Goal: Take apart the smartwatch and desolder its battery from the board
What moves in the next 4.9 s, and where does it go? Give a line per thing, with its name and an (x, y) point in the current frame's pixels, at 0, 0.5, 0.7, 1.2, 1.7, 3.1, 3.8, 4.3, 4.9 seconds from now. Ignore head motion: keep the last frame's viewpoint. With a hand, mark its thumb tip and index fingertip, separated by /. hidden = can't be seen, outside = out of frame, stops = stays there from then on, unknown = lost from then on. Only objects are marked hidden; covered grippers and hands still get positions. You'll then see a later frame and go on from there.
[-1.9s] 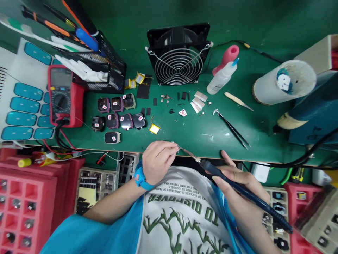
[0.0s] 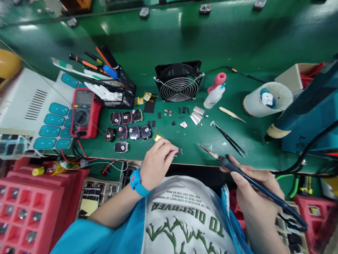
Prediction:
dark blue soldering iron: (249, 180) (243, 178) (248, 181) (250, 182) (261, 169) (210, 173) (190, 168) (190, 167) (239, 181)
left hand: (175, 150)/(178, 152) (168, 131)/(171, 133) (168, 116)/(168, 119) (165, 112)/(166, 114) (166, 111)/(160, 128) (182, 160)/(179, 149) (180, 149)/(176, 151) (179, 151)/(180, 150) (177, 153)/(178, 155)
right hand: (231, 172)/(241, 175) (232, 177)/(233, 165) (235, 176)/(236, 167) (236, 178)/(237, 169) (251, 165)/(253, 154) (198, 177)/(194, 178) (183, 173)/(178, 174) (181, 173)/(177, 172) (226, 180)/(230, 171)

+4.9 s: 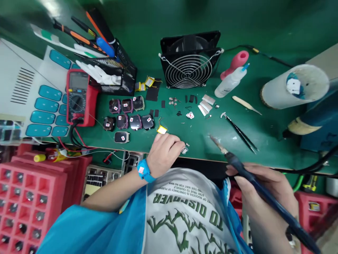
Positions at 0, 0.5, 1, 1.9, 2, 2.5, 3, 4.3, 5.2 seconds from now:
dark blue soldering iron: (252, 181) (240, 183) (238, 183) (259, 178) (258, 177) (277, 129) (253, 156) (213, 171) (207, 162)
thin solder wire: hidden hidden hidden hidden hidden hidden hidden (178, 155) (182, 166)
left hand: (181, 146)/(182, 148) (181, 146)/(183, 148) (181, 146)/(184, 148) (182, 106)/(182, 109) (182, 105)/(183, 108) (179, 148)/(175, 151) (176, 152)/(189, 150) (156, 175)/(167, 180) (175, 163)/(178, 166)
right hand: (237, 178)/(241, 169) (218, 174)/(226, 174) (218, 174)/(224, 175) (242, 172)/(251, 170) (242, 173)/(249, 170) (261, 132)/(270, 119) (229, 158)/(230, 147) (198, 179)/(193, 180) (191, 172)/(190, 168)

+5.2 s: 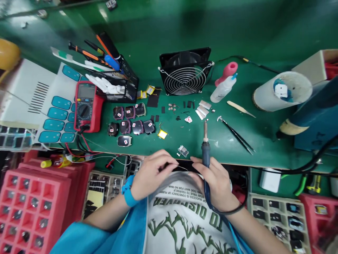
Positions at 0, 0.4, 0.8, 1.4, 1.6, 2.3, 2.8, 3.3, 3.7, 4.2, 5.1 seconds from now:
dark blue soldering iron: (206, 162) (228, 168) (241, 187) (238, 188) stops
thin solder wire: (182, 167) (142, 152) (142, 149) (141, 149) (142, 149) (142, 149) (143, 149) (143, 150) (143, 149) stops
left hand: (176, 164)/(178, 168) (178, 159)/(176, 162) (181, 157)/(181, 162) (181, 158)/(181, 162) (182, 157)/(182, 161) (183, 157)/(183, 161) (183, 157)/(184, 160) (181, 158)/(182, 161) (181, 159)/(182, 161) (182, 157)/(183, 161) (185, 160)/(185, 160)
right hand: (191, 173)/(190, 169) (222, 178)/(218, 154) (223, 182)/(230, 179) (215, 183)/(216, 180) (216, 182)/(216, 180) (221, 187)/(219, 180) (221, 182)/(219, 177) (218, 183)/(222, 180) (215, 179)/(213, 178) (218, 180)/(217, 179) (219, 180)/(216, 178)

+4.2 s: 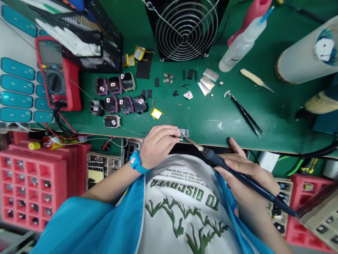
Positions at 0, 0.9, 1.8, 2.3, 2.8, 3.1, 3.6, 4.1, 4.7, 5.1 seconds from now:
dark blue soldering iron: (239, 176) (238, 175) (240, 177) (239, 176) (238, 175) (239, 176) (241, 177) (272, 159) hidden hidden
thin solder wire: (131, 131) (131, 129) (132, 128) (132, 128) (130, 128) (130, 127) (130, 126) (129, 130) (129, 121) (148, 102)
left hand: (177, 141)/(179, 144) (180, 143)/(181, 143) (180, 142)/(182, 142) (181, 144)/(182, 143) (177, 145)/(177, 145) (177, 145)/(177, 146) (176, 145)/(176, 146) (176, 139)/(179, 141) (188, 139)/(187, 137) (186, 117)/(183, 122)
right hand: (216, 165)/(216, 164) (217, 166)/(215, 163) (216, 168)/(217, 162) (215, 166)/(209, 160) (217, 167)/(214, 165) (216, 168)/(217, 164) (219, 166)/(221, 165) (269, 162)/(276, 154) unknown

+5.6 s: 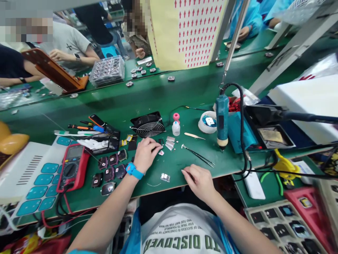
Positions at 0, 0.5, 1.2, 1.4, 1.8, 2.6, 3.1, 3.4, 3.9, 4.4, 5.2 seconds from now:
thin solder wire: (152, 185) (152, 185) (152, 185) (152, 185) (152, 185) (152, 185) (152, 185) (152, 185) (121, 193) (9, 216) hidden
left hand: (159, 146)/(160, 147) (162, 150)/(156, 157) (160, 147)/(160, 150) (161, 146)/(160, 151) (158, 151)/(158, 154) (144, 157)/(144, 161) (143, 156)/(144, 159) (142, 155)/(142, 158) (142, 198)/(146, 199) (49, 216)/(56, 204) (159, 176)/(165, 173)
right hand: (184, 171)/(184, 176) (184, 170)/(183, 175) (184, 170)/(183, 175) (184, 170)/(184, 175) (182, 175)/(184, 179) (181, 176)/(183, 179) (181, 175)/(182, 178) (181, 175)/(183, 178) (182, 175)/(183, 179) (182, 175)/(183, 179) (174, 177)/(171, 176)

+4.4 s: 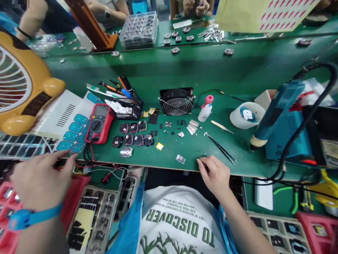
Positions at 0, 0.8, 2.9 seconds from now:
left hand: (79, 157)/(84, 149) (176, 154)/(181, 153) unknown
right hand: (199, 160)/(198, 163) (192, 159)/(188, 157) outside

